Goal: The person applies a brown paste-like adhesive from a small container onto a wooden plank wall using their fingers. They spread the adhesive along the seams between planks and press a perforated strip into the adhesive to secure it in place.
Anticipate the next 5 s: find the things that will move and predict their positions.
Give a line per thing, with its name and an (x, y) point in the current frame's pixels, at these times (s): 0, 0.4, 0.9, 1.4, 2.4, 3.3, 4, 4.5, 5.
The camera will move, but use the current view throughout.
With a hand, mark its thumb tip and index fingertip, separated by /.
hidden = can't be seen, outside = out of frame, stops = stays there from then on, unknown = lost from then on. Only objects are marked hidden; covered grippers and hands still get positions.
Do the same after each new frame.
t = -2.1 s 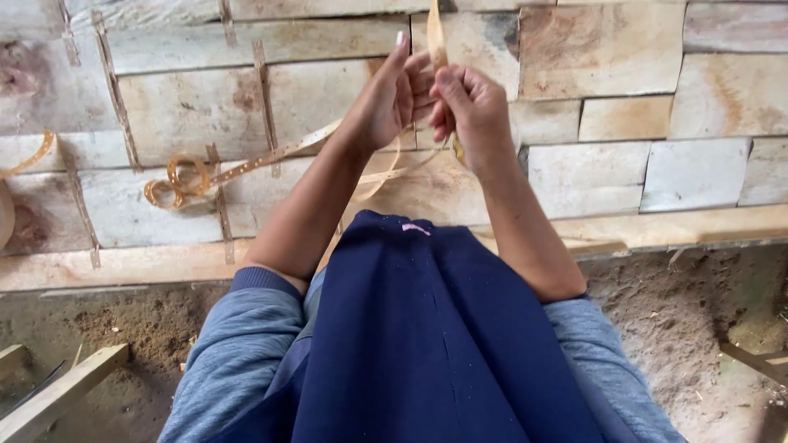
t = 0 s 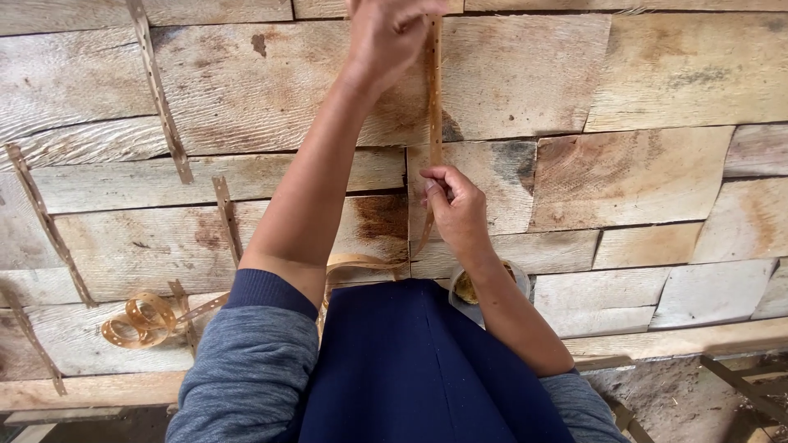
perforated brown tape strip: (433, 154) (435, 145) (435, 146) (432, 145) (434, 154) (432, 160) (449, 172) (435, 162) (442, 151)
left hand: (428, 21)/(449, 16) (441, 31)/(445, 7) (442, 52)/(442, 8) (437, 66)/(452, 32) (438, 107)/(449, 73) (451, 158)/(451, 74) (443, 154)/(447, 74) (425, 145)/(449, 71) (431, 144)/(435, 60)
right hand: (429, 182)/(421, 173) (429, 185)/(420, 172) (427, 182)/(420, 173) (422, 181)/(417, 171) (426, 179)/(420, 171) (436, 181)/(420, 175) (486, 65)/(499, 50) outside (429, 28)/outside

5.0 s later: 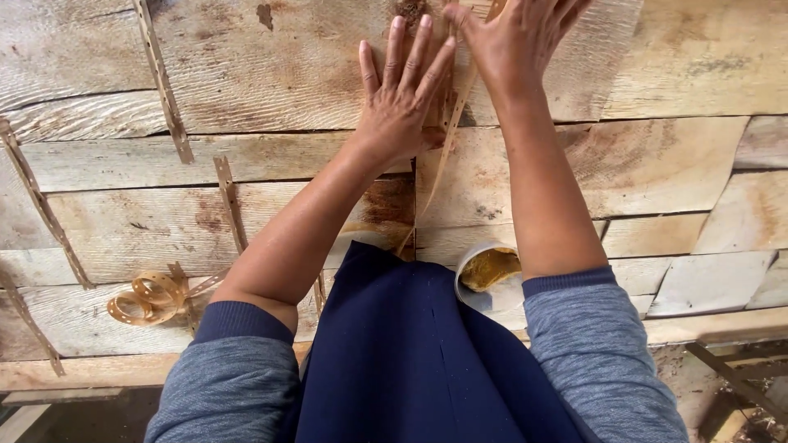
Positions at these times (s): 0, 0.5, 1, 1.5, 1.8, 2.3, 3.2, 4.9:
perforated brown tape strip: (449, 138) (452, 177) (400, 195) (475, 317) (478, 290) (464, 285) (399, 359) (321, 146)
left hand: (439, 130)/(447, 42) (453, 158)/(448, 45) (479, 126)/(451, 34) (439, 326)/(439, 332) (457, 312)/(447, 327) (461, 296)/(458, 319) (400, 389)/(395, 322) outside
right hand: (441, 7)/outside (441, 132)/(492, 44) (491, 164)/(528, 114) (578, 306)/(617, 295) (585, 268)/(616, 250) (467, 298)/(469, 266) (414, 321)/(415, 303) (287, 49)/(303, 47)

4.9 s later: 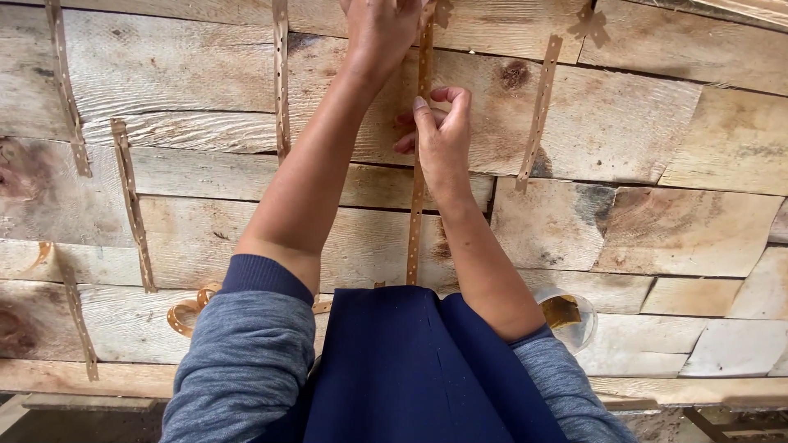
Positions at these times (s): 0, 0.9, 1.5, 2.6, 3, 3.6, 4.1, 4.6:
perforated brown tape strip: (419, 185) (415, 192) (414, 196) (445, 207) (444, 226) (471, 204) (603, 294) (657, 145)
left hand: outside/(414, 3) (431, 30)/(440, 0) (432, 64)/outside (432, 67)/outside (435, 69)/outside (478, 18)/(475, 57) outside/(765, 230) unknown
right hand: (420, 99)/(432, 99) (416, 108)/(427, 111) (416, 106)/(425, 110) (431, 24)/(492, 10) outside (446, 112)/(462, 102) (670, 242)/(723, 246) (643, 166)/(629, 175)

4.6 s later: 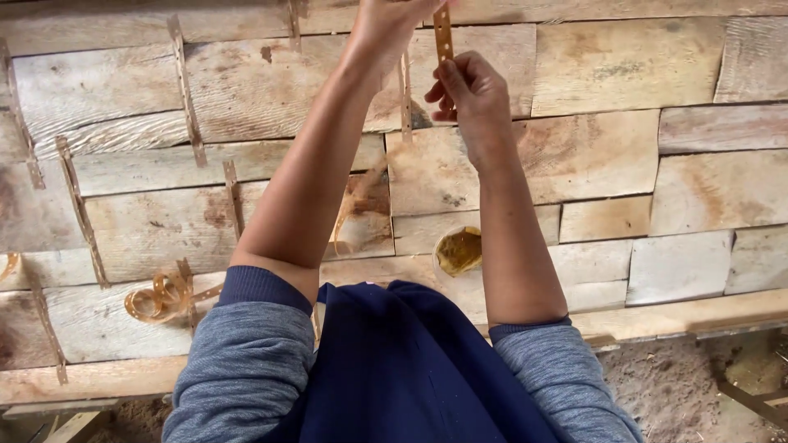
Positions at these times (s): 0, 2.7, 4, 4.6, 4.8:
perforated brown tape strip: (445, 49) (395, 151) (388, 126) stops
right hand: (442, 69)/(438, 81) (419, 42)/(424, 49) outside outside (434, 3)/outside

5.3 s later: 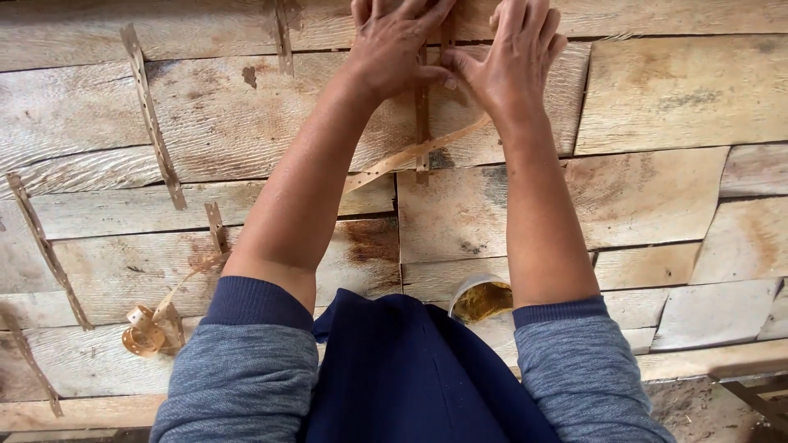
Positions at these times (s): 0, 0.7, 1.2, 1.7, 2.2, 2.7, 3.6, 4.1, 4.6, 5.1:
perforated brown tape strip: (400, 160) (312, 327) (420, 370) (450, 341) (452, 323) (472, 370) outside (509, 349) (491, 337) (446, 426)
small round plastic adhesive container: (481, 305) (481, 305) (481, 305) (481, 305) (481, 305) (484, 296) (519, 303) (519, 303) (519, 303) (540, 362)
left hand: (456, 78)/outside (473, 307)/(485, 287) (399, 369)/(398, 374) (439, 341)/(435, 357) (452, 323)/(447, 348) outside outside/(544, 432) (496, 356)/(494, 376) (499, 347)/(496, 374) outside
right hand: (443, 58)/(498, 17) (481, 280)/(480, 280) (552, 359)/(547, 359) (582, 245)/(672, 269) (450, 344)/(458, 299) (451, 329)/(461, 293) (559, 442)/(548, 442) (627, 293)/(645, 277) (480, 345)/(496, 305) (500, 386)/(518, 321)

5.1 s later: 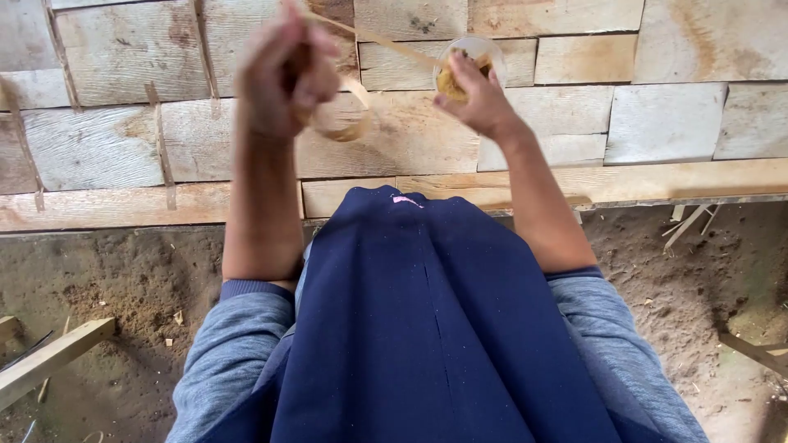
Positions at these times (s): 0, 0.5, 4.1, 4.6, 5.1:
perforated brown tape strip: (363, 37) (350, 106) (355, 40) (355, 41) (348, 39)
left hand: (293, 13)/(339, 50) (359, 134)/(378, 100) unknown
right hand: (433, 96)/(452, 51) (347, 40)/(343, 48) (352, 59)/(349, 72) (352, 65)/(349, 76) (345, 64)/(342, 77)

